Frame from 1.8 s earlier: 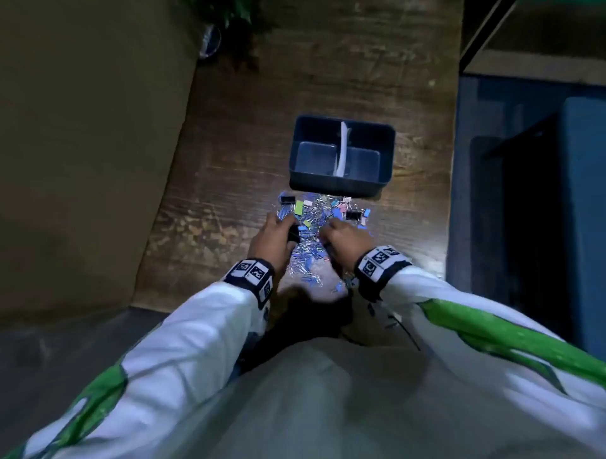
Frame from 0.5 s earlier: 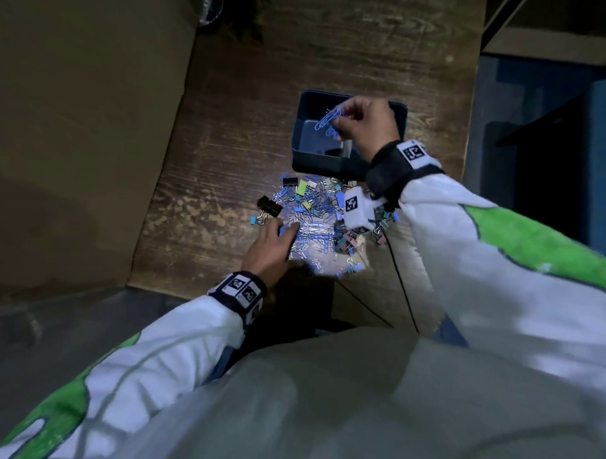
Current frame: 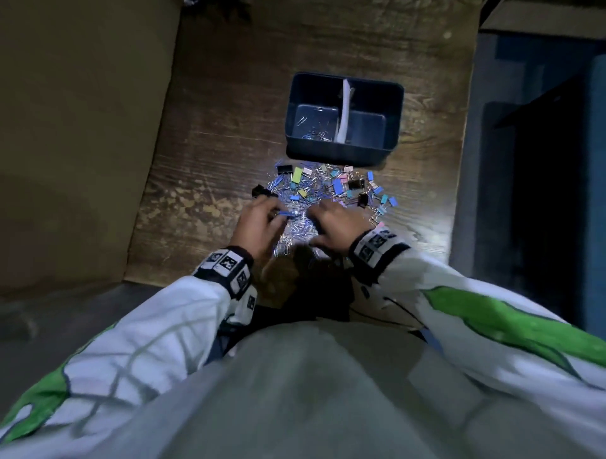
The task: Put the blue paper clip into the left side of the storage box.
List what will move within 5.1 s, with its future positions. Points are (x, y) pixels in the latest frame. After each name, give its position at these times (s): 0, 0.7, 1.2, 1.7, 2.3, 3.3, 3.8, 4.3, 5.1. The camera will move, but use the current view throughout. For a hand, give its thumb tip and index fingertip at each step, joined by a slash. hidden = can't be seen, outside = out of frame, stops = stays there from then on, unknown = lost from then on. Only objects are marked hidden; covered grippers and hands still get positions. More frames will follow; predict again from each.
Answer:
left hand: (283, 218)/(286, 214) (289, 165)/(293, 159) (297, 229)/(294, 214) (281, 227)/(290, 217) (302, 138)/(305, 128) (310, 238)/(297, 219) (284, 225)/(264, 209) (298, 231)/(298, 220) (309, 109)/(310, 101)
right hand: (312, 240)/(315, 219) (334, 150)/(337, 147) (331, 238)/(330, 225) (310, 246)/(308, 214) (338, 174)/(339, 173) (349, 243)/(345, 240) (346, 226)/(340, 218) (315, 240)/(315, 216) (328, 99)/(330, 90)

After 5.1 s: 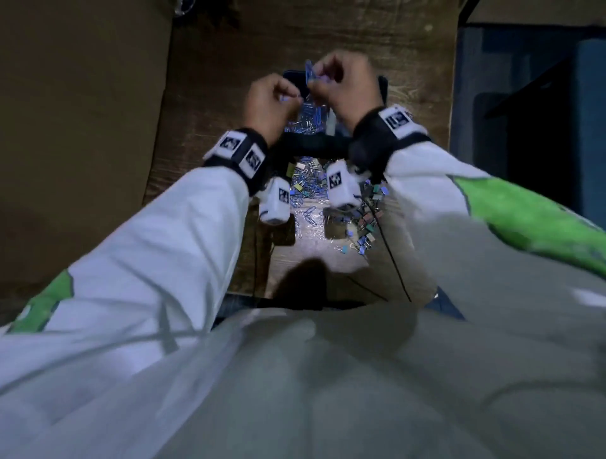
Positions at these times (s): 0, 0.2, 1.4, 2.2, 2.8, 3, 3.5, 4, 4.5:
bunch of blue paper clips: hidden hidden hidden hidden hidden hidden (337, 196) (333, 197) (302, 84)
left hand: (297, 103)/(297, 96) (296, 116)/(296, 96) (302, 233)/(300, 214) (294, 165)/(295, 159) (295, 204)/(292, 187) (271, 206)/(279, 198) (299, 206)/(300, 197) (274, 205)/(264, 207) (283, 232)/(286, 223)
right hand: (313, 92)/(314, 83) (308, 117)/(313, 99) (327, 222)/(322, 223) (313, 111)/(312, 97) (345, 203)/(341, 201) (328, 195)/(320, 183) (340, 200)/(342, 199) (337, 196)/(343, 198) (304, 93)/(305, 99)

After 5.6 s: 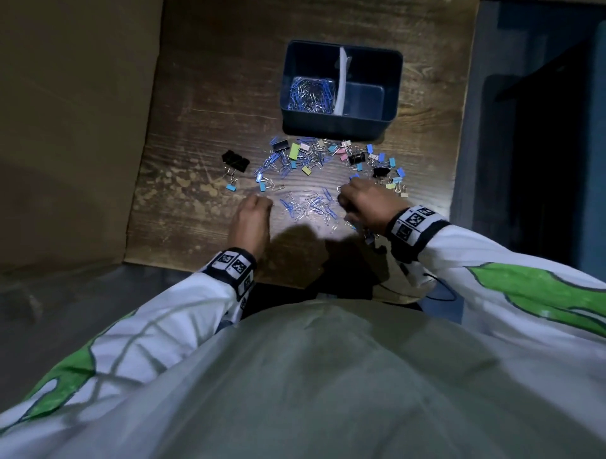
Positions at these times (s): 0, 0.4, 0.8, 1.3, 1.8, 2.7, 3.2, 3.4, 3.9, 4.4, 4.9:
lime green binder clip: (294, 151) (294, 151) (294, 151) (294, 151) (294, 151) (282, 178) (276, 164) (274, 159) (268, 145) stops
pale pink binder clip: (304, 147) (304, 147) (304, 147) (304, 147) (300, 156) (293, 171) hidden hidden hidden (268, 133) (268, 133)
medium black binder clip: (280, 146) (280, 146) (280, 146) (280, 146) (280, 146) (280, 146) (280, 146) (280, 146) (280, 146) (280, 146) (284, 181)
bunch of blue paper clips: hidden hidden (315, 203) (330, 73) hidden hidden hidden hidden hidden hidden hidden
left hand: (261, 216)/(268, 207) (297, 216)/(286, 187) (302, 211)/(302, 198) (298, 198)/(302, 197) (311, 90)/(308, 81) (285, 188)/(287, 170) (288, 199)/(298, 178) (292, 197)/(297, 183) (271, 156)/(268, 140) (265, 207)/(266, 187) (277, 192)/(271, 192)
right hand: (352, 218)/(348, 205) (325, 224)/(318, 189) (323, 207)/(322, 205) (328, 86)/(333, 82) (335, 145)/(327, 142) (330, 167)/(318, 149) (325, 184)/(311, 158) (332, 181)/(323, 176) (334, 167)/(330, 164) (310, 132)/(303, 125) (333, 184)/(328, 185)

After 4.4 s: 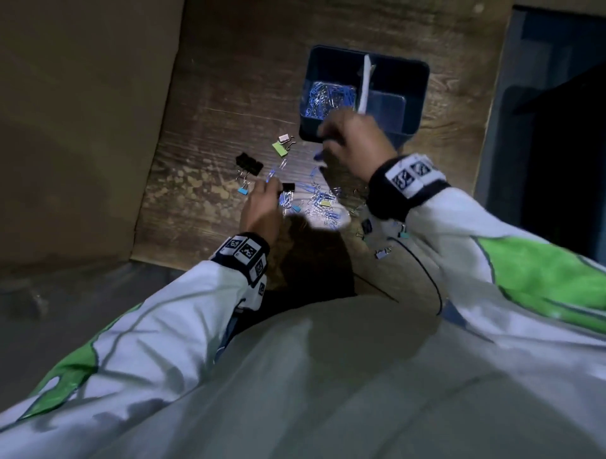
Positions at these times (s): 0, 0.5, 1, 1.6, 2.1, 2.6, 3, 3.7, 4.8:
medium black binder clip: (289, 187) (302, 190) (282, 179) (246, 175) stops
small blue binder clip: hidden (267, 178) (267, 178) (267, 178) (267, 178) (267, 178) (267, 178) (267, 178) (289, 192)
left hand: (276, 213)/(279, 193) (290, 199)/(283, 199) (270, 188)/(273, 195) (290, 210)/(279, 198) (284, 201)/(285, 197) (329, 94)/(319, 80) (297, 217)/(297, 206) (267, 193)/(263, 180) (258, 193)/(262, 191)
right hand: (328, 142)/(322, 134) (347, 194)/(342, 196) (334, 87)/(334, 81) (315, 195)/(311, 189) (344, 107)/(342, 107) (324, 198)/(328, 187) (326, 213)/(330, 204) (311, 178)/(303, 160) (286, 195)/(291, 184)

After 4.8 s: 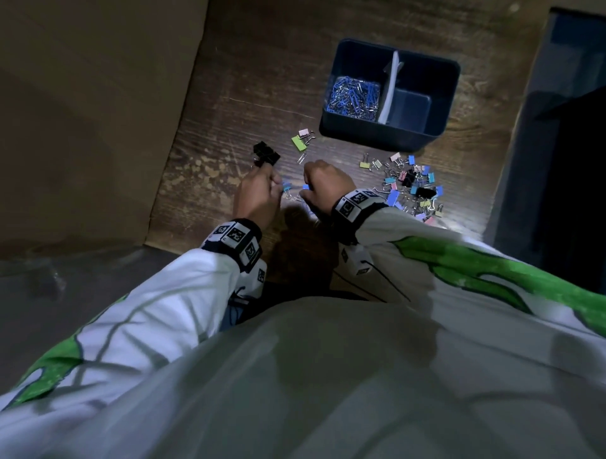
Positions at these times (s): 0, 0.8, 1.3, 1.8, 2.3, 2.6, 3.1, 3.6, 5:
small blue binder clip: (306, 187) (339, 159) stops
bunch of blue paper clips: hidden hidden hidden hidden (338, 199) (348, 200) (379, 73) hidden hidden
left hand: (275, 187)/(279, 185) (298, 219)/(309, 201) (304, 176)/(315, 159) (320, 232)/(319, 186) (311, 206)/(322, 203) (326, 130)/(337, 126) (320, 186)/(308, 181) (314, 212)/(317, 202) (362, 96)/(363, 81)
right hand: (303, 190)/(308, 179) (350, 222)/(340, 205) (354, 198)/(348, 188) (336, 225)/(344, 190) (352, 204)/(352, 198) (354, 204)/(358, 204) (381, 86)/(383, 88) (365, 210)/(358, 202) (384, 119)/(384, 112)

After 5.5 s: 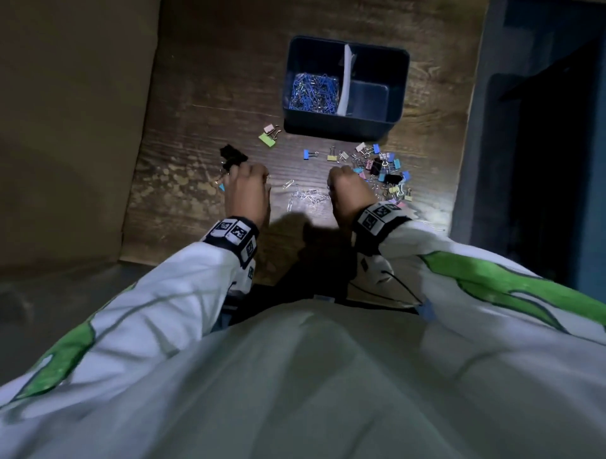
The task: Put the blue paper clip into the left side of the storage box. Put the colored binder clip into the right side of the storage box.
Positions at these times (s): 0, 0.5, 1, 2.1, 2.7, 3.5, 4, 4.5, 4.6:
large blue binder clip: (362, 187) (362, 187) (362, 187) (362, 187) (359, 188) (354, 189) (333, 187) (304, 161) (304, 161)
left hand: (264, 187)/(262, 178) (292, 208)/(294, 199) (291, 175)/(299, 172) (305, 211)/(307, 207) (307, 107)/(309, 105) (296, 211)/(299, 210) (326, 192)/(334, 176) (340, 184)/(342, 178) (329, 184)/(330, 180)
right hand: (345, 195)/(333, 185) (319, 206)/(315, 201) (330, 126)/(334, 121) (336, 212)/(335, 212) (356, 103)/(349, 100) (363, 211)/(356, 200) (370, 182)/(368, 175) (397, 173)/(382, 171) (395, 166)/(382, 163)

